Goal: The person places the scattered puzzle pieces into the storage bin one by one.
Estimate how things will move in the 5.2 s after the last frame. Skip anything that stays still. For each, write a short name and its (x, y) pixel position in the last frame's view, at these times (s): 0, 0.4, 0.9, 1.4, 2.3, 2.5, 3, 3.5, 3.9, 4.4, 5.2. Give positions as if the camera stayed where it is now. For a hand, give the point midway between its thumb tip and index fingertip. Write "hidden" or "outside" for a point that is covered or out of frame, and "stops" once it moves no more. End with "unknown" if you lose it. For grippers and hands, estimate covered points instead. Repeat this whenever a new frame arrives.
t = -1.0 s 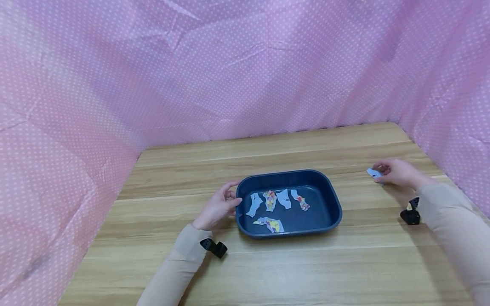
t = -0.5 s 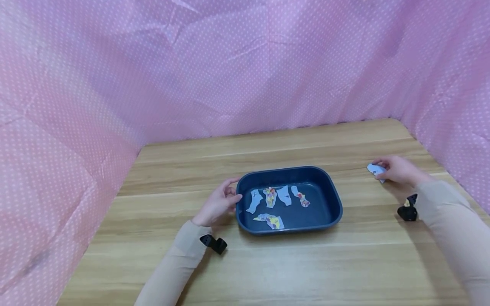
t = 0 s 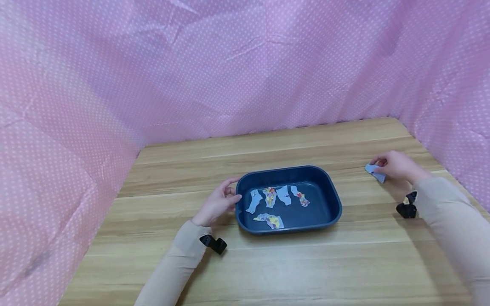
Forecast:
broad white puzzle piece with a dark mark: (375, 173) (371, 173) (362, 174) (351, 167) (318, 161) (311, 163) (290, 172) (281, 175) (277, 181) (279, 190) (284, 200)
right hand: (375, 169) (369, 167) (358, 169) (348, 160) (316, 154) (308, 156) (286, 164) (277, 169) (273, 175) (272, 184) (277, 196)

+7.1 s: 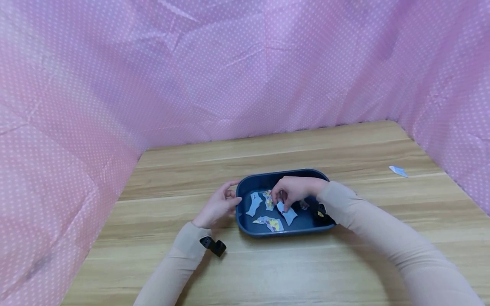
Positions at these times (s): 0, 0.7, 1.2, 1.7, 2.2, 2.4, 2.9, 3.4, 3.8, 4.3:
right hand: (278, 211) (280, 216) (281, 219) (280, 219) (278, 210) (277, 202) (281, 181) (317, 163) (351, 165) (386, 171)

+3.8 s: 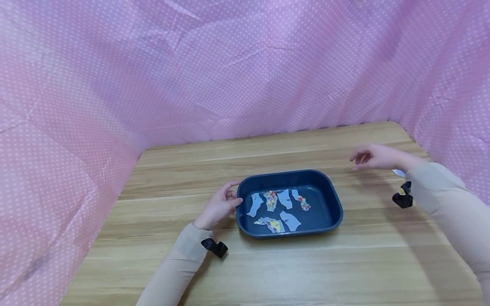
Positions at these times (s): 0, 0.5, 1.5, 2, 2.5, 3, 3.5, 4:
small pointed white puzzle piece: (399, 173) (399, 173) (398, 174) (389, 179) (383, 180) (376, 187) (367, 188) (353, 188)
right hand: (353, 166) (388, 172) (394, 179) (389, 181) (383, 183) (373, 185) (364, 185) (349, 183)

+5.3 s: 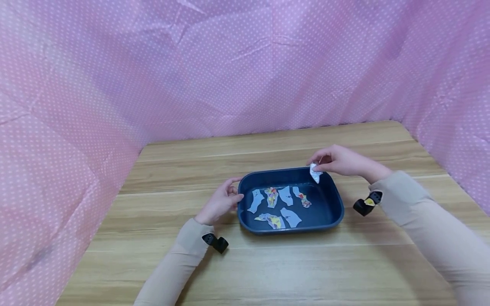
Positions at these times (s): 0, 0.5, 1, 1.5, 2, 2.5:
small pointed white puzzle piece: (315, 173) (292, 165) (284, 177) (290, 200) (302, 209) (306, 214)
right hand: (310, 168) (289, 159) (280, 174) (284, 197) (296, 208) (300, 212)

